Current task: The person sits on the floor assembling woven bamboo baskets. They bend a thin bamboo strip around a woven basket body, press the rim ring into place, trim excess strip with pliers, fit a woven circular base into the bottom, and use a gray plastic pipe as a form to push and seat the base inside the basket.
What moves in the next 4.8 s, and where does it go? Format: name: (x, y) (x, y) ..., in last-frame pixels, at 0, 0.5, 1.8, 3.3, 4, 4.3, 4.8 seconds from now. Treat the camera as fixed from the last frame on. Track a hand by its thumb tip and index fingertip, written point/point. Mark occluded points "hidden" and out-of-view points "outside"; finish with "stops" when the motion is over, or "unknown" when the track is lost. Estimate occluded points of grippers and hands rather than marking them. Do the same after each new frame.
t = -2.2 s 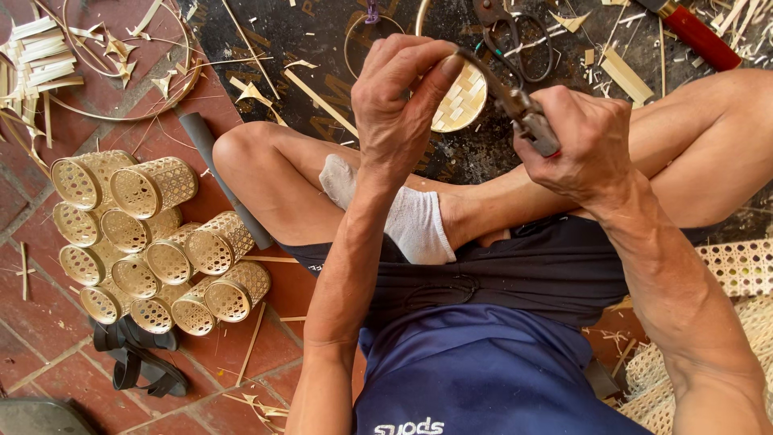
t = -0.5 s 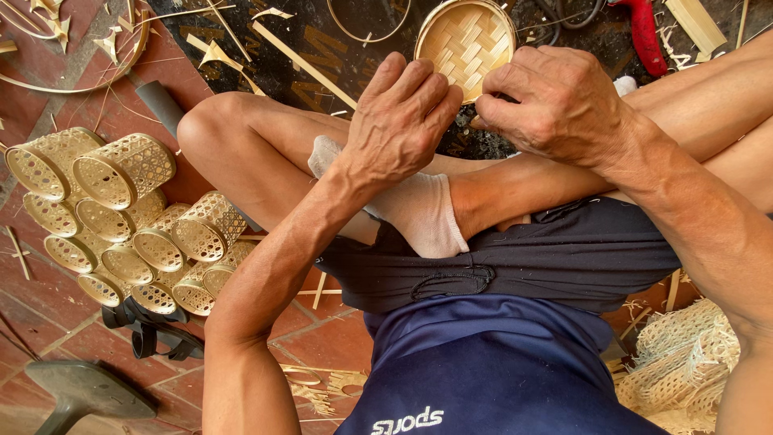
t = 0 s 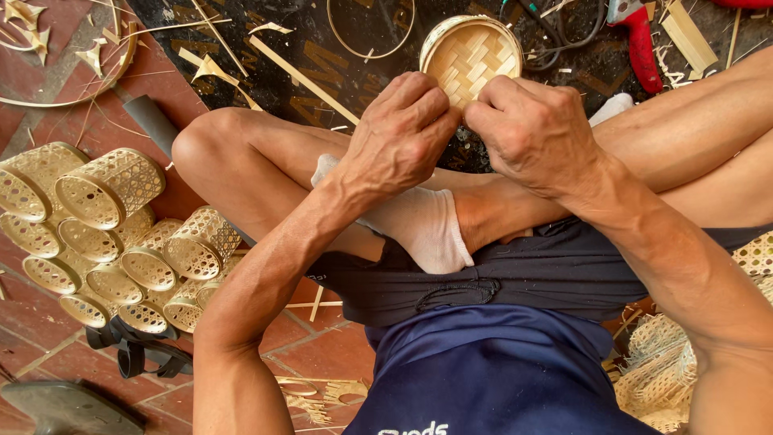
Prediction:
woven bamboo basket: (471, 63) (471, 59) (466, 55) (455, 67) stops
left hand: (447, 131)/(456, 111) (454, 126)/(453, 117) (455, 119)/(454, 98) (436, 103)/(448, 86) (439, 135)/(451, 108) (440, 135)/(449, 107) (441, 126)/(452, 102)
right hand: (486, 115)/(486, 118) (488, 111)/(489, 108) (488, 101)/(482, 90) (471, 92)/(496, 98) (477, 105)/(490, 105) (477, 105)/(491, 105) (483, 106)/(480, 104)

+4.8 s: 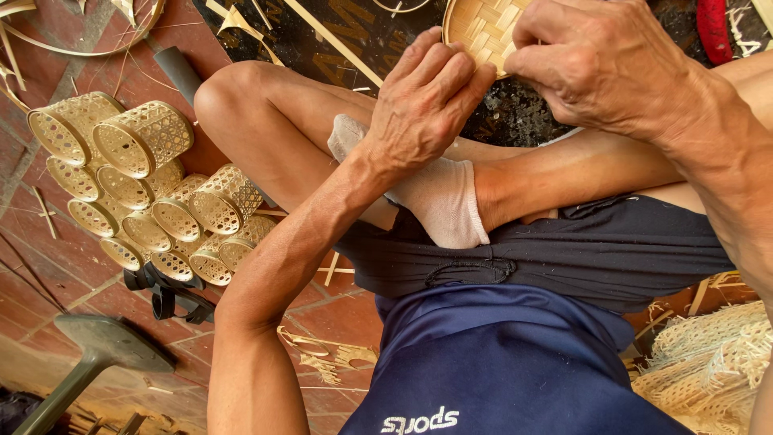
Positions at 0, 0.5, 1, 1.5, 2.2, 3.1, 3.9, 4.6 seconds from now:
woven bamboo basket: (490, 27) (511, 8) outside (518, 6) (477, 27) (521, 43) (518, 36) (519, 64)
gray plastic pipe: (190, 89) (190, 89) (190, 89) (190, 89) (176, 55) (644, 98) (531, 83) (592, 95)
left hand: (472, 92)/(487, 63) (466, 51)/outside (469, 8)/outside (438, 20)/outside (249, 83)/(195, 56) (513, 127)/(485, 14) (483, 127)/(466, 27) (507, 102)/(478, 13)
right hand: (521, 70)/(519, 67) outside outside (580, 11)/outside (614, 70)/outside outside/(693, 173) (564, 188)/(539, 160) (621, 89)/(575, 70)

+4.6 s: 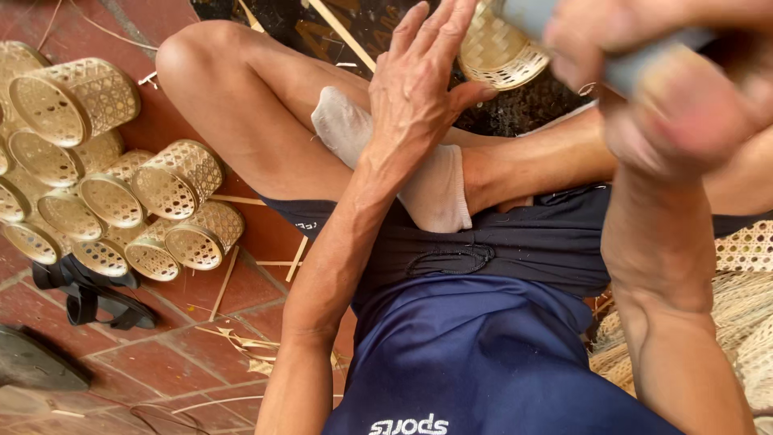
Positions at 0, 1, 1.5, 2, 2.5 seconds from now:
woven bamboo basket: (501, 42) (523, 20) (539, 41) (528, 43) (530, 51)
gray plastic pipe: (610, 42) (565, 75) (647, 70) (664, 111) (589, 71)
left hand: (485, 83)/outside (506, 84)/outside (514, 95)/(502, 7) (537, 118)/(507, 18) (532, 117)/(503, 18)
right hand: (653, 25)/(602, 11) (665, 113)/(619, 77) (705, 123)/(693, 109) (769, 184)/outside (600, 63)/(609, 81)

